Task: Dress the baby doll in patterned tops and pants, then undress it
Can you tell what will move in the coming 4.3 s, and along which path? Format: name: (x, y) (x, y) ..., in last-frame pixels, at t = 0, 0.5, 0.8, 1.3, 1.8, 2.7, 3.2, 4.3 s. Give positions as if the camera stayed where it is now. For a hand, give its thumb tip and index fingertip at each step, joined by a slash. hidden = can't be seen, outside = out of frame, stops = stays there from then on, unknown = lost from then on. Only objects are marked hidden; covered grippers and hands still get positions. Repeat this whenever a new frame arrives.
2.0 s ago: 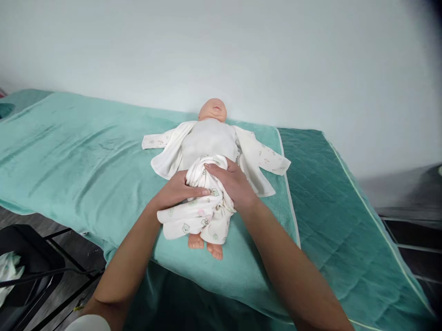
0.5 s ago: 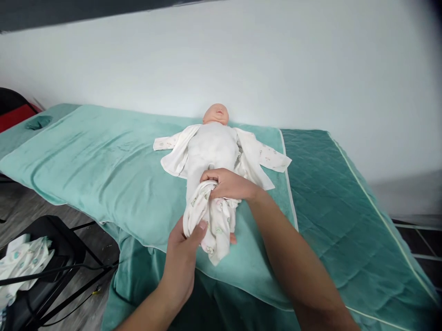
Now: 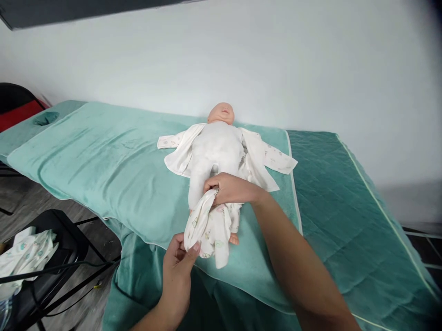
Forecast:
white patterned baby pants: (211, 225) (207, 224) (207, 222) (205, 213) (204, 193) (213, 188) stops
left hand: (197, 241)/(196, 236) (185, 228)/(186, 227) (190, 222)/(193, 224) (183, 198)/(181, 197) unknown
right hand: (208, 205)/(208, 201) (203, 205)/(211, 201) (201, 200)/(208, 198) (204, 202)/(204, 194) (208, 178)/(203, 173) (233, 154)/(227, 156) (240, 148)/(238, 155) (233, 156)/(233, 156)

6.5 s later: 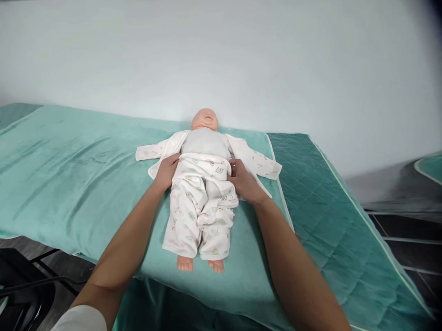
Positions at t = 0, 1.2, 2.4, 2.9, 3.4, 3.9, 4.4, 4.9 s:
left hand: (182, 161)/(188, 163) (185, 160)/(186, 163) (184, 157)/(187, 160) (185, 155)/(189, 157) (181, 155)/(182, 153) (194, 160)/(189, 159) (192, 140)/(188, 143) (187, 138)/(183, 143)

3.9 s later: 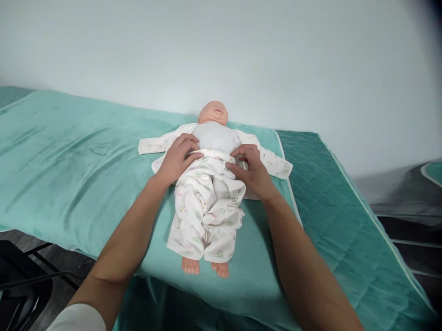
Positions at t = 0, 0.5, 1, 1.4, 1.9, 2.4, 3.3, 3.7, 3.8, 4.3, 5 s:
white patterned baby pants: (208, 202) (207, 194) (208, 193) (207, 191) (208, 195) stops
left hand: (202, 154)/(197, 154) (200, 133)/(195, 136) (194, 130)/(190, 136) (182, 131)/(179, 136) (186, 146)/(184, 145) (186, 147)/(187, 148) (192, 145)/(194, 152) (189, 159)/(198, 152) (189, 164)/(199, 153) (194, 160)/(200, 152) (199, 149)/(201, 145)
right hand: (227, 165)/(231, 158) (222, 145)/(235, 152) (230, 137)/(232, 143) (243, 136)/(245, 144) (233, 152)/(238, 147) (237, 157)/(236, 157) (234, 158)/(236, 156) (231, 159)/(231, 157) (230, 161)/(231, 157) (226, 155)/(223, 152) (226, 153)/(222, 151)

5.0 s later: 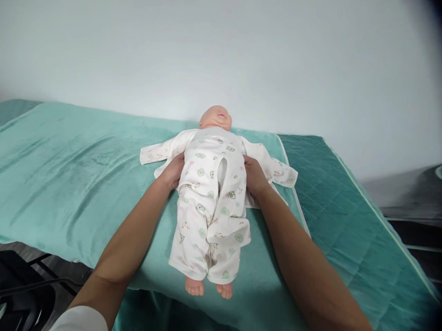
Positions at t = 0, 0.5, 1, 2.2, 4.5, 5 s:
right hand: (228, 161)/(224, 159) (228, 163)/(228, 160) (230, 160)/(229, 159) (227, 166)/(225, 160) (230, 158)/(228, 160) (243, 155)/(240, 154)

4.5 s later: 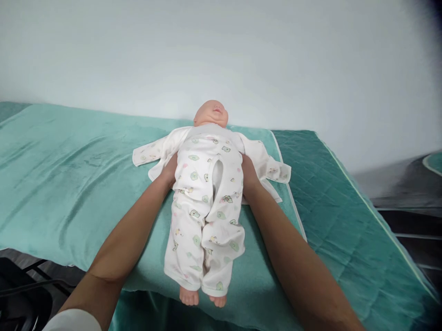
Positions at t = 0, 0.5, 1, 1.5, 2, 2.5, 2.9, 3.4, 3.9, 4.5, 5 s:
white patterned baby pants: (207, 208) (205, 206) (202, 207) (202, 208) (204, 205) (206, 197) (204, 195) (201, 204) (200, 199) (200, 211) (200, 214)
right hand: (223, 155)/(221, 157) (235, 151)/(233, 151) (223, 147)/(223, 146) (215, 148)/(216, 141) (220, 139)/(222, 147) (221, 133)/(222, 140) (225, 145)/(219, 140) (199, 260)/(195, 241) (193, 264)/(185, 262) (224, 288)/(214, 275) (226, 301)/(217, 306)

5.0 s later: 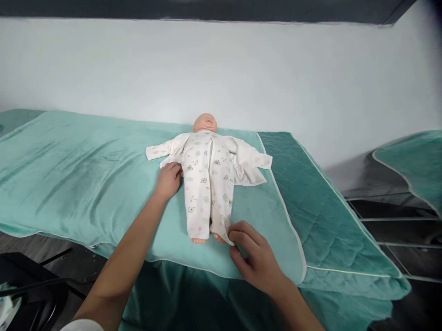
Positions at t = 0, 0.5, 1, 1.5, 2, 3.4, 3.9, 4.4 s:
left hand: (178, 173)/(184, 172) (185, 180)/(191, 181) (196, 180)/(197, 173) (194, 175)/(194, 173) (182, 186)/(183, 192) (177, 156)/(179, 155) (196, 138)/(199, 143) (198, 120)/(198, 122)
right hand: (230, 240)/(225, 241) (235, 190)/(229, 182) (219, 183)/(215, 178) (219, 185)/(219, 187) (227, 188)/(225, 193) (224, 133)/(224, 135) (215, 135)/(217, 138) (215, 129)/(214, 133)

